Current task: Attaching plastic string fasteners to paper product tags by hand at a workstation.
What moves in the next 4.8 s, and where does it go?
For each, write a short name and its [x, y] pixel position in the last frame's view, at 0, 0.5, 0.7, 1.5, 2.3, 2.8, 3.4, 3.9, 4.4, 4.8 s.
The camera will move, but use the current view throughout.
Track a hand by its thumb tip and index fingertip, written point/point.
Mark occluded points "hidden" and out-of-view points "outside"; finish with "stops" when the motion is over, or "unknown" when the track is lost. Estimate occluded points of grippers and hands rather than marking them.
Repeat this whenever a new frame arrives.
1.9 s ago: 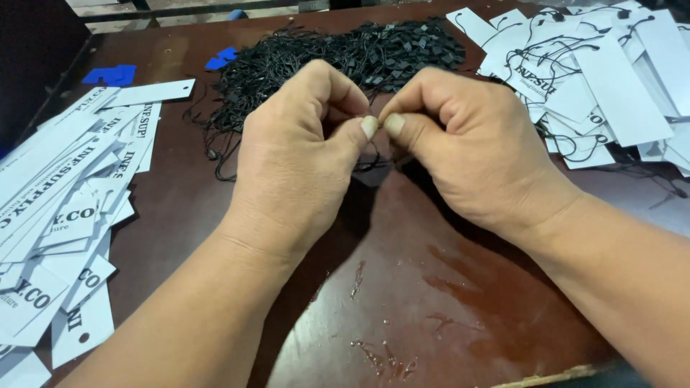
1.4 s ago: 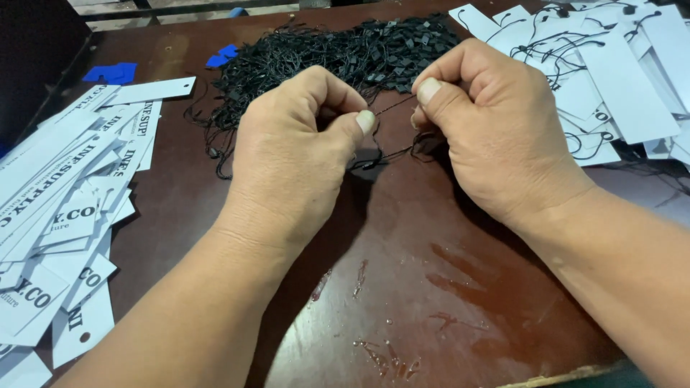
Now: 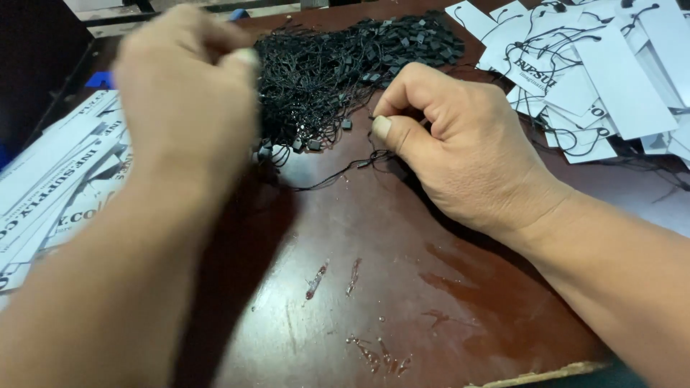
white paper tag: [169, 98] [181, 100] [175, 98] [148, 9] [366, 191] [362, 190] [348, 180] [351, 185] [351, 183] [346, 182]
black string fastener: [373, 119] [376, 113] [376, 114] [376, 115] [380, 112] [385, 109] [380, 114] [386, 109] [377, 110] [379, 104]
left hand: [237, 56]/[250, 52] [183, 101]/[177, 89] [187, 108]/[167, 115] [71, 60]/[76, 69] [367, 145]/[384, 117] [382, 137]/[393, 108] [364, 119]/[380, 103] [378, 128]/[392, 106] [366, 129]/[386, 112] [363, 126]/[390, 112]
right hand: [384, 123]/[387, 134] [386, 123]/[389, 132] [387, 121]/[390, 132] [388, 121]/[391, 130] [389, 115]/[394, 131] [388, 111]/[393, 129] [382, 119]/[390, 138] [380, 118]/[398, 139] [375, 122]/[386, 139] [386, 108]/[389, 130]

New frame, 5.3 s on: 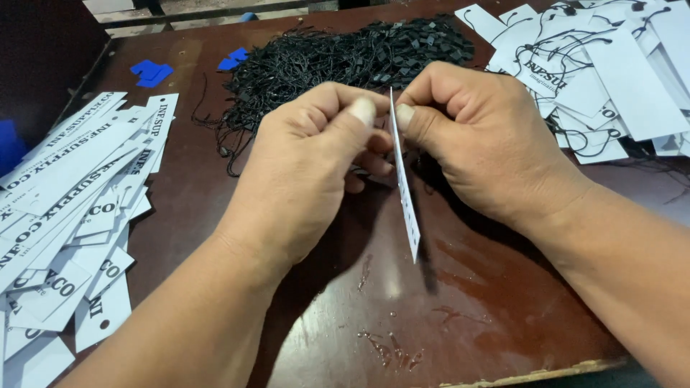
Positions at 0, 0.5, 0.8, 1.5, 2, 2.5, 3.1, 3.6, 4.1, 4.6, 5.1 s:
white paper tag: [403, 178] [453, 186] [439, 194] [467, 111] [486, 103] [546, 97] [622, 89] stops
black string fastener: [392, 108] [387, 115] [382, 121] [453, 50] [490, 43] [527, 53] [568, 63] stops
black string fastener: hidden hidden hidden hidden hidden hidden [357, 115] [431, 110] [456, 127] [529, 119] [384, 120]
left hand: [368, 107]/[393, 114] [385, 126]/[375, 137] [368, 117]/[363, 134] [250, 83]/[251, 70] [318, 101]/[309, 114] [262, 91]/[270, 85] [323, 140]/[315, 129] [325, 139]/[318, 125] [422, 139]/[416, 137] [339, 130]/[359, 118] [378, 123]/[358, 138]
right hand: [391, 112]/[401, 130] [386, 125]/[388, 154] [388, 140]/[382, 149] [475, 65]/[486, 86] [509, 56]/[517, 12] [601, 32]/[596, 5] [365, 112]/[371, 123] [444, 106]/[436, 117] [500, 130]/[491, 124] [597, 137]/[569, 120] [411, 137]/[387, 107]

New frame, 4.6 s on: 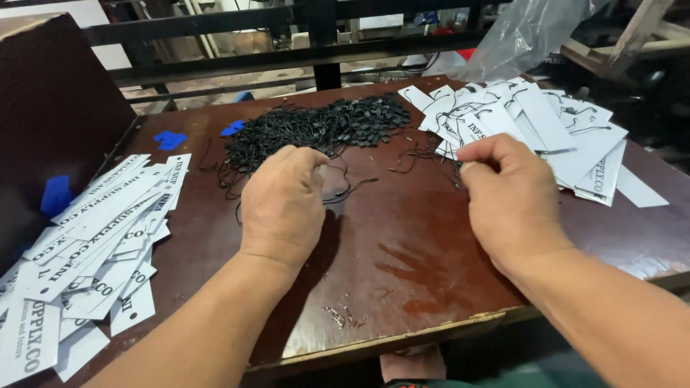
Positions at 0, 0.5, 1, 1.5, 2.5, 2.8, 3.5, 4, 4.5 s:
white paper tag: [108, 205] [108, 205] [108, 205] [135, 188] [192, 154] [305, 185] [309, 179] [334, 159] [324, 147]
black string fastener: [431, 162] [334, 165] [337, 186] [343, 175] [348, 173] [361, 164] [341, 182] [370, 164] [369, 161]
left hand: [308, 174]/[323, 166] [333, 168]/[320, 178] [340, 162]/[308, 204] [211, 139]/[183, 137] [169, 147]/[182, 128] [294, 172]/[303, 146] [288, 192]/[304, 145] [313, 166]/[316, 161] [317, 175]/[323, 134]
right hand: [473, 171]/[456, 161] [349, 173]/[332, 156] [330, 195]/[334, 199] [351, 177]/[355, 193] [354, 176]/[355, 189] [368, 165]/[367, 177] [345, 182]/[345, 192] [372, 162]/[372, 170] [375, 158]/[372, 169]

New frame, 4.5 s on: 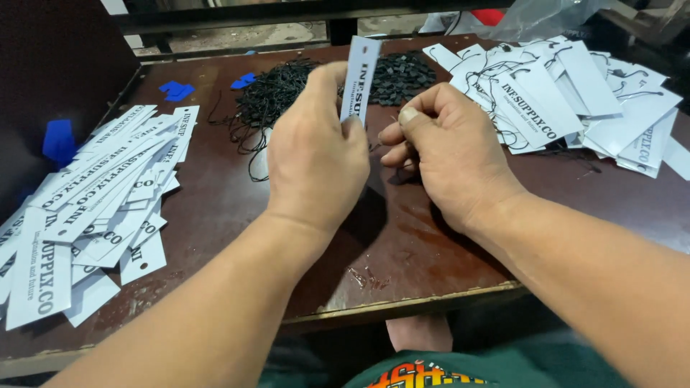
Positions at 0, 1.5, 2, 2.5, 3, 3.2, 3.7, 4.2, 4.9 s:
white paper tag: [358, 86] [405, 136] [406, 158] [402, 147] [405, 154] [406, 156] [434, 172] [438, 174] [433, 177]
black string fastener: [399, 113] [422, 103] [423, 109] [426, 112] [424, 112] [420, 115] [405, 120] stops
left hand: [342, 126]/[352, 77] [397, 158]/[422, 116] [414, 152]/[425, 125] [399, 144]/[414, 115] [415, 152]/[424, 111] [417, 133]/[423, 115] [396, 133]/[402, 136] [393, 129]/[394, 135] [387, 133]/[388, 141]
right hand: [406, 111]/[402, 122] [424, 113]/[420, 125] [423, 115]/[423, 123] [429, 119]/[419, 130] [431, 117]/[425, 129] [427, 117]/[423, 128] [406, 126]/[402, 141] [408, 146]/[396, 146] [412, 149]/[392, 143]

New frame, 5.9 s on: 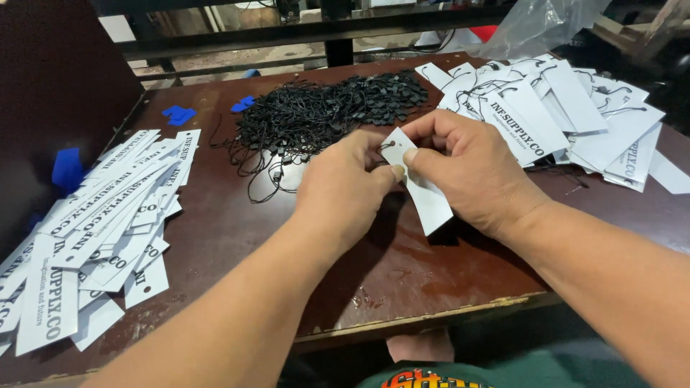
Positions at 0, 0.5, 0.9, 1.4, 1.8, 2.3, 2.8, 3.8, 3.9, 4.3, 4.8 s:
white paper tag: [420, 189] [422, 188] [419, 189] [465, 156] [503, 117] [536, 96] [509, 112] stops
black string fastener: [387, 145] [385, 147] [379, 152] [424, 137] [469, 95] [494, 91] [490, 90] [490, 90] [490, 90] hidden hidden
black string fastener: hidden hidden hidden hidden hidden hidden hidden [383, 142] [381, 142] [387, 118] [396, 130]
left hand: [396, 171]/[390, 143] [385, 151]/[370, 128] [370, 154]/[370, 176] [334, 138]/[343, 162] [356, 155]/[360, 165] [362, 160]/[369, 156] [328, 160]/[335, 131] [346, 162]/[346, 140] [346, 162]/[346, 141] [350, 156]/[349, 133] [387, 145]/[392, 142]
right hand: [408, 159]/[396, 140] [409, 156]/[400, 149] [403, 161]/[399, 158] [461, 127]/[468, 138] [497, 95]/[505, 73] [545, 71]/[542, 71] [371, 149]/[365, 144] [390, 133]/[397, 141] [385, 129]/[397, 139] [398, 100]/[397, 117] [415, 135]/[405, 125]

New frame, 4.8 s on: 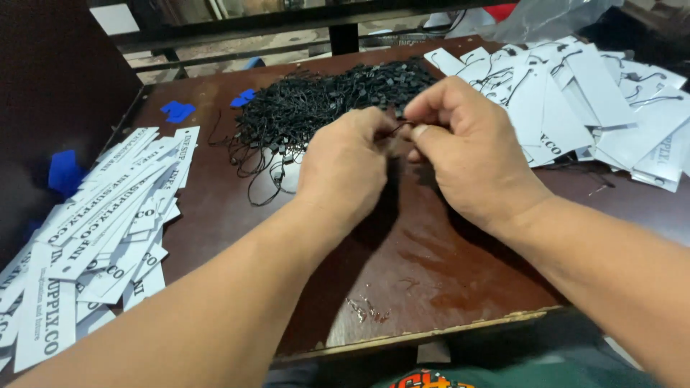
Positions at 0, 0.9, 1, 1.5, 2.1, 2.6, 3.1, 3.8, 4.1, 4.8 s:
white paper tag: hidden hidden hidden hidden hidden hidden hidden hidden [108, 197] [143, 157]
black string fastener: [400, 126] [430, 123] [436, 123] [466, 135] [361, 140] [356, 159] [358, 166] [370, 144] [366, 147] [364, 151]
left hand: [391, 142]/[396, 138] [384, 128]/[377, 136] [370, 134]/[371, 138] [313, 140]/[328, 134] [363, 149]/[368, 128] [352, 142]/[364, 119] [350, 152]/[364, 131] [147, 176]/[93, 192] [151, 179]/[85, 193] [100, 146]/[137, 123]
right hand: [420, 132]/[409, 121] [474, 117]/[480, 113] [495, 111]/[499, 102] [503, 126]/[501, 113] [371, 142]/[350, 130] [351, 173]/[353, 171] [364, 179]/[364, 184] [373, 150]/[381, 167] [370, 153]/[377, 170] [368, 157]/[375, 174]

